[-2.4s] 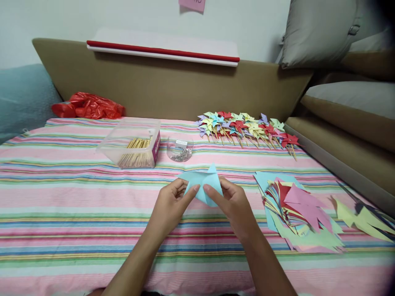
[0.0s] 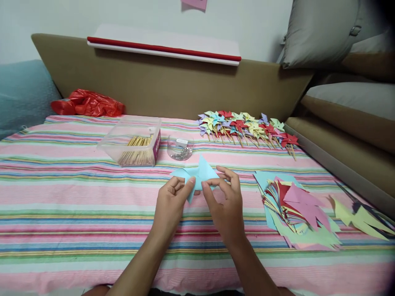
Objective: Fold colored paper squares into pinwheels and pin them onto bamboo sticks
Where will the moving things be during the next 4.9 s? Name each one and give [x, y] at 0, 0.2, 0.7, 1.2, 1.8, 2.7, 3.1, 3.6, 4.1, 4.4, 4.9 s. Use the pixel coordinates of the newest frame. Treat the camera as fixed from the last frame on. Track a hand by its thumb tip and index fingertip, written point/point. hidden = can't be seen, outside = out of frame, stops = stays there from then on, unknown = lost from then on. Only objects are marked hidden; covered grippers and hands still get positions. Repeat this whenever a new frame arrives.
light blue paper pinwheel: [198, 176] [200, 177] [199, 179] [206, 189] [204, 178] [191, 175] [196, 176] [198, 177] [191, 178] [178, 183] [170, 197]
left hand: [198, 178]/[192, 189] [200, 180]/[192, 191] [200, 180]/[191, 192] [203, 190]/[194, 200] [206, 184]/[204, 188] [193, 179]/[190, 189] [199, 181]/[194, 192] [200, 183]/[195, 194] [193, 181]/[186, 197] [178, 185]/[175, 200] [163, 199]/[161, 211]
right hand: [206, 183]/[203, 188] [206, 183]/[205, 188] [205, 183]/[209, 184] [204, 189]/[202, 188] [208, 179]/[203, 177] [205, 183]/[203, 185] [206, 182]/[205, 184] [205, 182]/[205, 185] [198, 189]/[202, 188] [187, 197]/[188, 197] [182, 145]/[182, 148]

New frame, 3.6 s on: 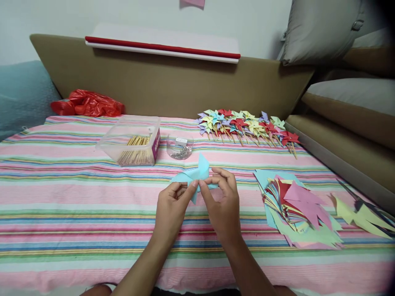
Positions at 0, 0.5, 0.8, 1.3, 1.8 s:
light blue paper pinwheel: [196, 176] [189, 177] [176, 183] [168, 197] [170, 198]
left hand: [199, 182]/[194, 193] [192, 180]/[184, 196] [176, 184]/[173, 199] [162, 198]/[159, 211] [161, 202]/[165, 210]
right hand: [204, 181]/[204, 184] [197, 188]/[200, 187] [185, 196]/[186, 197] [181, 145]/[181, 147] [179, 150]/[181, 146]

